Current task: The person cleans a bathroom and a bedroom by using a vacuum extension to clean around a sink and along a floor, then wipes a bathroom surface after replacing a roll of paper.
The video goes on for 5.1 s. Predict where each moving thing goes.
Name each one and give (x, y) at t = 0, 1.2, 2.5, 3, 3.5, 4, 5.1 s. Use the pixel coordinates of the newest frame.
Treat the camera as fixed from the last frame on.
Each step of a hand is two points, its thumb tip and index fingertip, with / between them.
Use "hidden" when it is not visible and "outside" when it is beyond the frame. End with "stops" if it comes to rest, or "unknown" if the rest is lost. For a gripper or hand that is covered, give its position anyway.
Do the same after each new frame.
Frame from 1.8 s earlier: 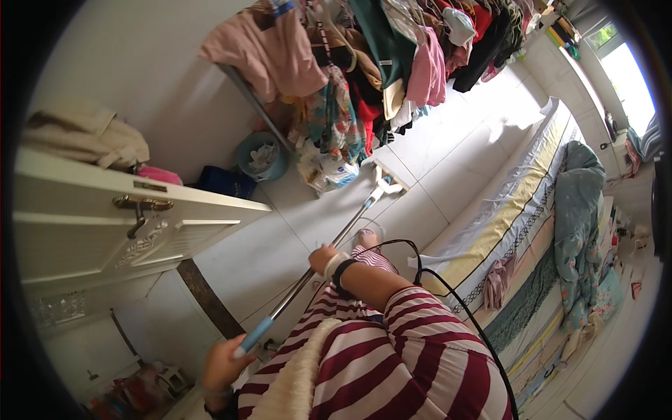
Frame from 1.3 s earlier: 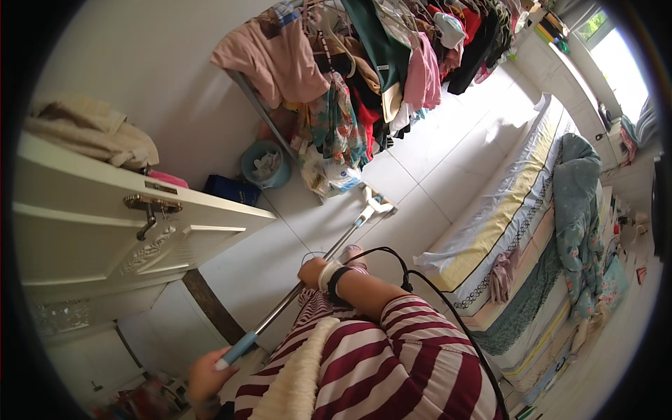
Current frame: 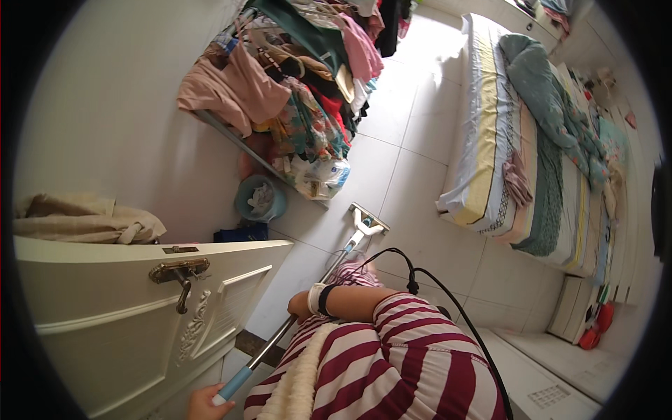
sponge mop with steel pole and blue grip: (310, 297) (313, 293) (295, 286) (254, 328) (290, 311) (240, 369) (261, 361)
left hand: (238, 408)/(228, 393) (188, 343)/(195, 326) (206, 347)/(208, 333) (185, 403)/(181, 386) (243, 380)/(239, 361) outside/(197, 419) (215, 408)/(212, 395)
right hand: (302, 325)/(299, 317) (288, 295)/(292, 294) (299, 276)/(301, 274) (252, 336)/(253, 329) (305, 293)/(305, 287) (249, 368)/(249, 361) (278, 346)/(281, 338)

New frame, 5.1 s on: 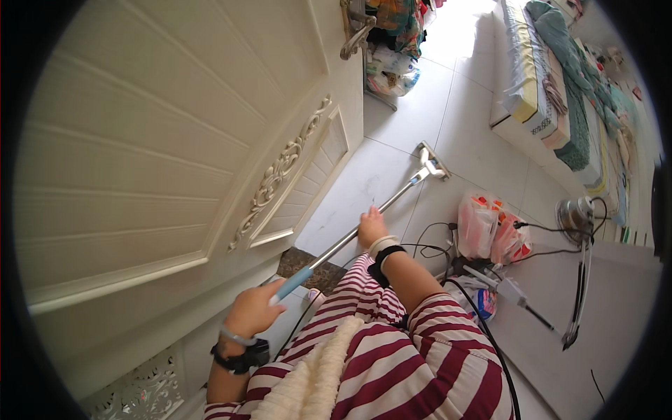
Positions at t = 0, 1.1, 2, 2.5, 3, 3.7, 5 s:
sponge mop with steel pole and blue grip: (357, 230) (317, 327) (234, 397) outside outside outside (335, 403)
left hand: (286, 310)/(285, 284) (261, 389)/(262, 367) outside outside outside outside (264, 408)/(259, 407)
right hand: (363, 228)/(365, 219) (338, 308)/(337, 304) (253, 368)/(255, 365) (276, 405)/(278, 402) (248, 404)/(260, 405) (260, 396)/(266, 394) (329, 396)/(335, 391)

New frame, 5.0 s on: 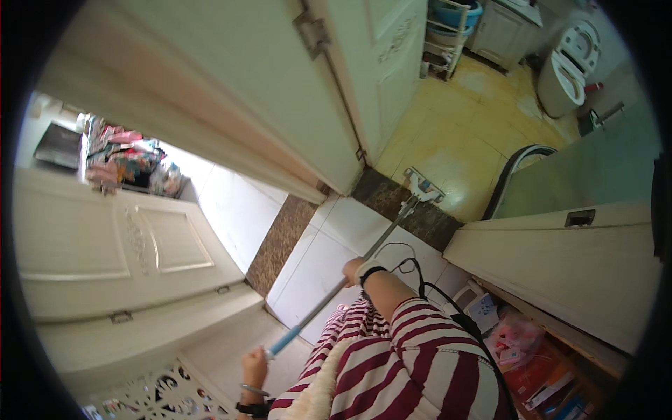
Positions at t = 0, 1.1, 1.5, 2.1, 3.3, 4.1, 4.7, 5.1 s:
sponge mop with steel pole and blue grip: (344, 281) (515, 89) (522, 65) (530, 55) hidden hidden outside hidden
left hand: (261, 352)/(262, 358) (489, 99)/(473, 106) (497, 67)/(496, 67) (514, 44)/(510, 44) unknown
right hand: (347, 288)/(349, 280) (491, 104)/(494, 100) (496, 81)/(498, 76) (510, 68)/(510, 67) unknown

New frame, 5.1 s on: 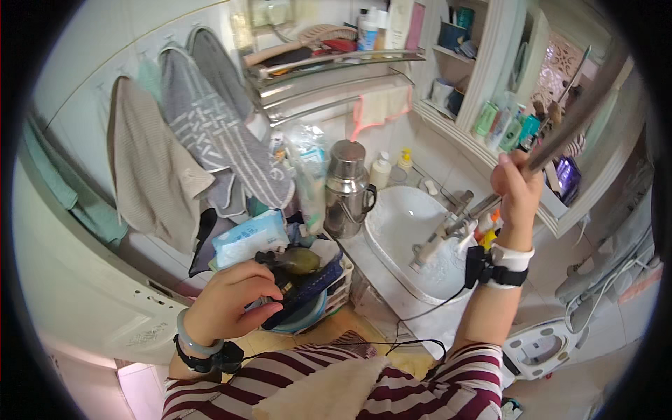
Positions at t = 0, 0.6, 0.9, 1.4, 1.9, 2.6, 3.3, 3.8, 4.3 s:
sponge mop with steel pole and blue grip: (536, 160) (287, 287) (313, 263) (281, 279) (302, 276) (306, 266) (343, 297) (282, 314) (255, 394)
left hand: (278, 309)/(278, 297) (188, 276)/(186, 219) (172, 277)/(195, 281) (113, 284)/(139, 291) (178, 287)/(191, 292) (137, 247)/(154, 264) (89, 328)/(119, 336) unknown
right hand: (511, 157)/(514, 175) (309, 294)/(323, 281) (380, 246)/(383, 247) (394, 237)/(396, 247) (408, 219)/(415, 227) (398, 242)/(398, 254) (393, 225)/(399, 234) (404, 252)/(404, 261) (341, 333)/(343, 333)

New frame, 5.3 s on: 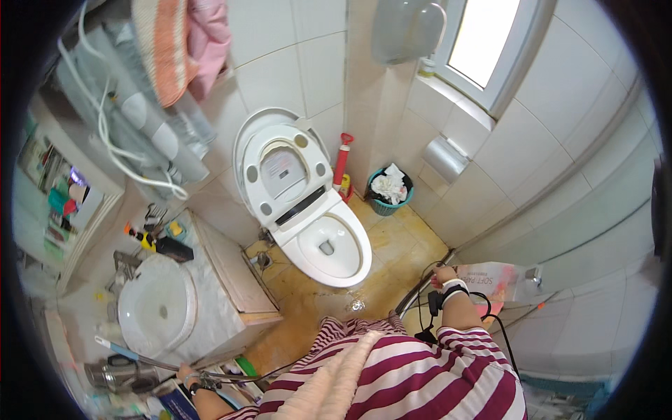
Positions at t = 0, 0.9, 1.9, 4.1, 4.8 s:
white tissue: hidden hidden (415, 127) (484, 63) (455, 80)
left hand: (181, 367)/(189, 368) (272, 275)/(276, 264) (411, 130)/(409, 124) (410, 50)/(432, 57) (451, 79)/(451, 86)
right hand: (432, 269)/(431, 276) (450, 170)/(457, 167) (409, 145)/(407, 132) (458, 118)/(468, 109) (417, 140)/(420, 133)

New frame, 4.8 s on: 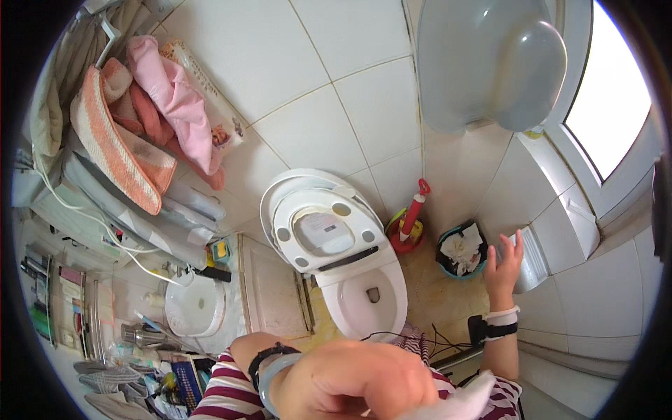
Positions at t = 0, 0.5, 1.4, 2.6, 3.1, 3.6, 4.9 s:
sponge mop with steel pole and blue grip: hidden hidden hidden (202, 351) (203, 355) outside (269, 393)
white tissue: (462, 400) (463, 369) (461, 257) hidden hidden hidden hidden
left hand: outside outside (307, 367)/(307, 361) outside outside outside outside
right hand: (493, 249)/(503, 239) (463, 271)/(471, 262) (473, 255)/(465, 257) (214, 340)/(210, 330) (183, 341)/(183, 334) outside (266, 410)/(265, 406)

